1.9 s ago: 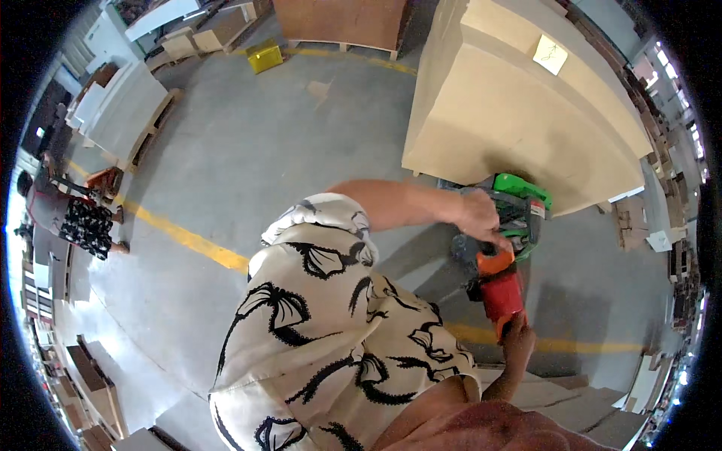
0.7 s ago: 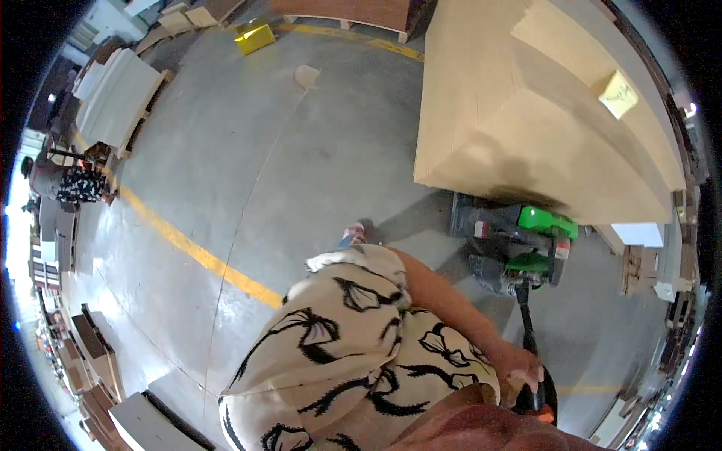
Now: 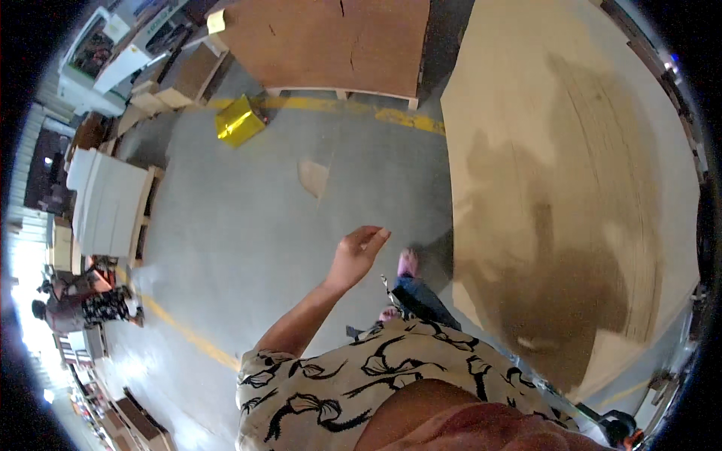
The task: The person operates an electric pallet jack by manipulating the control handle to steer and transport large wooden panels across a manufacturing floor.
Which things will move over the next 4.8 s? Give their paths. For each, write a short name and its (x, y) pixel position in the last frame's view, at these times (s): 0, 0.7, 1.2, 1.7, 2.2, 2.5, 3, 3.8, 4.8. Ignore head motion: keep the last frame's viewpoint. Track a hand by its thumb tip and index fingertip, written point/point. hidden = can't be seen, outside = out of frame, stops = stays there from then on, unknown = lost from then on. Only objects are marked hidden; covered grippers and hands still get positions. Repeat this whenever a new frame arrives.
left hand: (384, 235)/(384, 235) outside outside outside outside outside outside (492, 266)/(493, 268) (594, 437)/(595, 431)
right hand: (490, 330)/(490, 336) (468, 50)/(468, 48) (510, 8)/outside (508, 7)/outside (509, 11)/outside (511, 9)/outside (508, 6)/outside (398, 342)/(392, 346) outside

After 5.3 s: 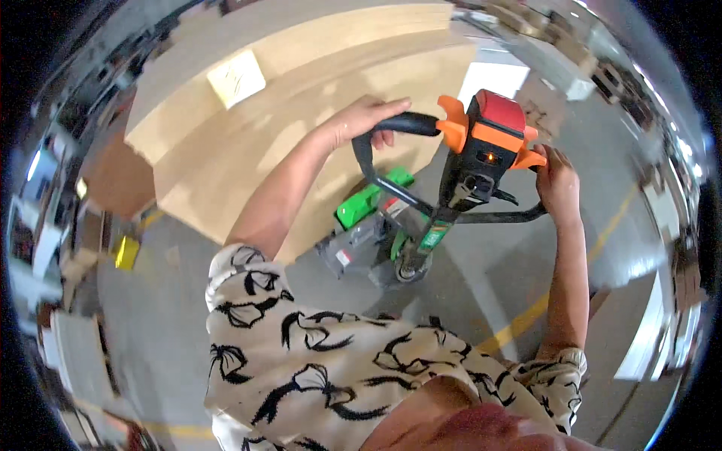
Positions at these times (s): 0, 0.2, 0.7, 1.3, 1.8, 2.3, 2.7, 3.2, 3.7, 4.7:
green electric pallet jack: (417, 225) (438, 234) (521, 315) (494, 330) (540, 304) (517, 318) (506, 320) (514, 318) (528, 308) (520, 241)
stack of light tan wooden panels: (288, 124) (288, 124) (331, 145) (335, 125) (343, 160) (348, 147) (349, 130) (360, 142) (355, 139) (366, 107)
left hand: (413, 101)/(399, 130) (399, 133)/(375, 157) (521, 374)/(498, 372) (549, 364)/(516, 372) (560, 355)/(537, 364) (563, 341)/(537, 356) (554, 347)/(526, 357) (539, 356)/(515, 361) (548, 351)/(528, 358) (535, 350)/(513, 349)
right hand: (547, 156)/(547, 152) (540, 172)/(539, 175) (590, 300)/(589, 288) (583, 308)/(578, 304) (587, 299)/(586, 296) (583, 293)/(581, 283) (572, 299)/(568, 289) (560, 314)/(557, 301) (571, 309)/(573, 296) (557, 292)/(551, 283)

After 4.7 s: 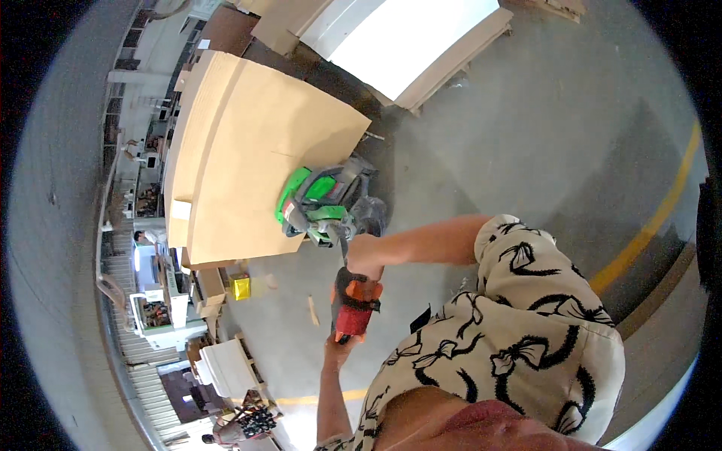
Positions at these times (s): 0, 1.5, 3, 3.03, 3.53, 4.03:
green electric pallet jack: (336, 223) (311, 232) (325, 166) (325, 166) (328, 172) (319, 216)
stack of light tan wooden panels: (254, 152) (214, 179) (241, 110) (241, 112) (238, 121) (233, 164)
left hand: (360, 336)/(349, 329) (396, 304)/(380, 309) (414, 213)/(402, 205) (414, 209)/(401, 199) (391, 188)/(396, 200) (368, 240)/(375, 253)
right hand: (376, 277)/(369, 266) (407, 222)/(397, 216) (377, 124)/(371, 116) (377, 123)/(371, 115) (382, 131)/(373, 122) (372, 183)/(368, 169)

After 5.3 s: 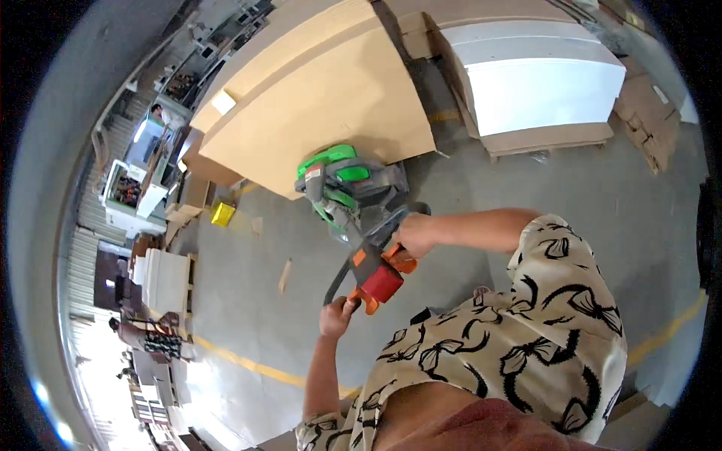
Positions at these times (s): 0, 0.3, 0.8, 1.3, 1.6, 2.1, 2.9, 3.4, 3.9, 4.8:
green electric pallet jack: (352, 212) (331, 222) (322, 224) (308, 233) (290, 238) (267, 239) (247, 233) (241, 237) stops
stack of light tan wooden panels: (310, 96) (284, 113) (279, 116) (266, 143) (252, 156) (232, 170) (218, 169) (211, 180) (212, 190) (217, 190)
left hand: (354, 300)/(351, 304) (329, 301)/(330, 308) (320, 297)/(324, 303) (314, 294)/(310, 298) (304, 289)/(302, 296) (274, 274)/(277, 283) (247, 287)/(249, 291) (242, 278)/(244, 280) (237, 278)/(243, 281) (238, 261)/(247, 266)
right hand: (399, 262)/(407, 241) (376, 269)/(394, 257) (383, 266)/(384, 257) (355, 271)/(369, 251) (348, 264)/(360, 245) (325, 249)/(335, 237) (287, 283)/(299, 273) (274, 276)/(289, 269) (265, 281)/(281, 279) (272, 258)/(279, 253)

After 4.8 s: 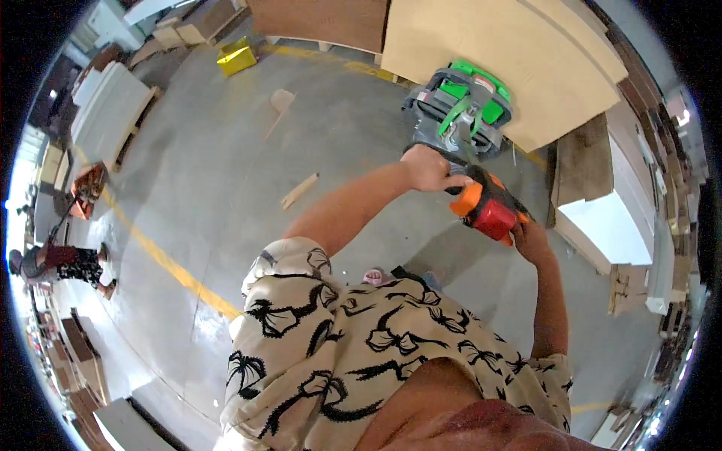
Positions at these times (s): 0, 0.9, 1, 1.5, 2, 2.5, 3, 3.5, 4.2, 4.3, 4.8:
green electric pallet jack: (460, 133) (489, 108) (492, 107) (482, 91) (446, 76) (424, 83) (414, 82) (420, 63) (442, 65) (445, 66) (472, 80)
stack of light tan wooden panels: (508, 56) (511, 47) (512, 47) (514, 31) (466, 8) (434, 15) (423, 10) outside (462, 0) (466, 4) (486, 27)
left hand: (470, 186)/(434, 181) (440, 148)/(410, 146) (440, 142)/(412, 142) (453, 121)/(427, 122) (458, 104)/(429, 110) (470, 98)/(453, 110) (446, 94)/(429, 103) (422, 83)/(400, 88) (423, 86)/(407, 87) (424, 87)/(406, 88) (432, 92)/(413, 91)
right hand: (513, 223)/(513, 217) (493, 195)/(501, 202) (493, 189)/(503, 200) (503, 165)/(513, 176) (505, 150)/(507, 151) (533, 167)/(533, 165) (512, 173)/(511, 169) (469, 135)/(473, 138) (458, 121)/(465, 128) (459, 123)/(466, 131) (473, 125)/(480, 140)

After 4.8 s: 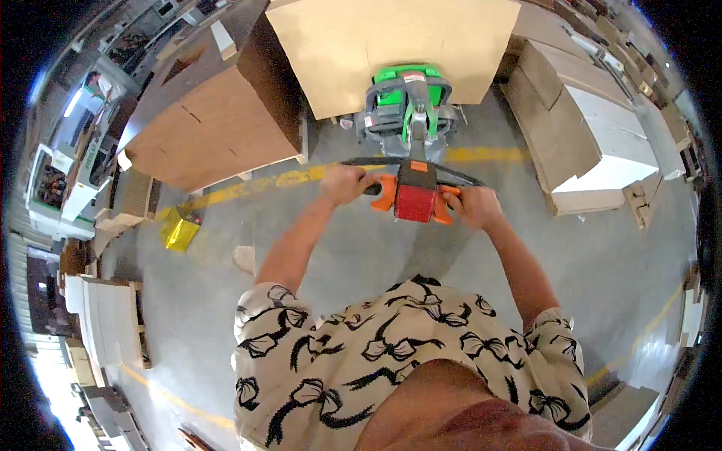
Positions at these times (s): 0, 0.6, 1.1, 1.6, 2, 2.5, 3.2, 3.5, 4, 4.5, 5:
green electric pallet jack: (415, 126) (426, 113) (430, 101) (451, 101) (463, 102) (465, 99) (459, 90) (462, 87) (461, 81) (452, 78) (435, 75)
stack of light tan wooden panels: (389, 39) (401, 35) (399, 31) (432, 25) (447, 28) (451, 28) (444, 23) (442, 25) (447, 30) (431, 30) (426, 32)
left hand: (378, 177)/(358, 184) (390, 164)/(369, 171) (403, 159)/(381, 165) (398, 159)/(383, 164) (401, 151)/(388, 158) (409, 141)/(396, 147) (421, 123)/(409, 129) (421, 117)/(408, 123) (423, 115)/(409, 121) (427, 116)/(414, 122) (439, 107)/(419, 116)
right hand: (446, 195)/(461, 200) (454, 179)/(468, 183) (462, 173)/(479, 180) (466, 172)/(478, 178) (464, 164)/(476, 175) (467, 155)/(479, 162) (475, 134)/(484, 143) (475, 131)/(483, 139) (476, 126)/(487, 138) (479, 123)/(488, 131) (481, 114)/(486, 118)

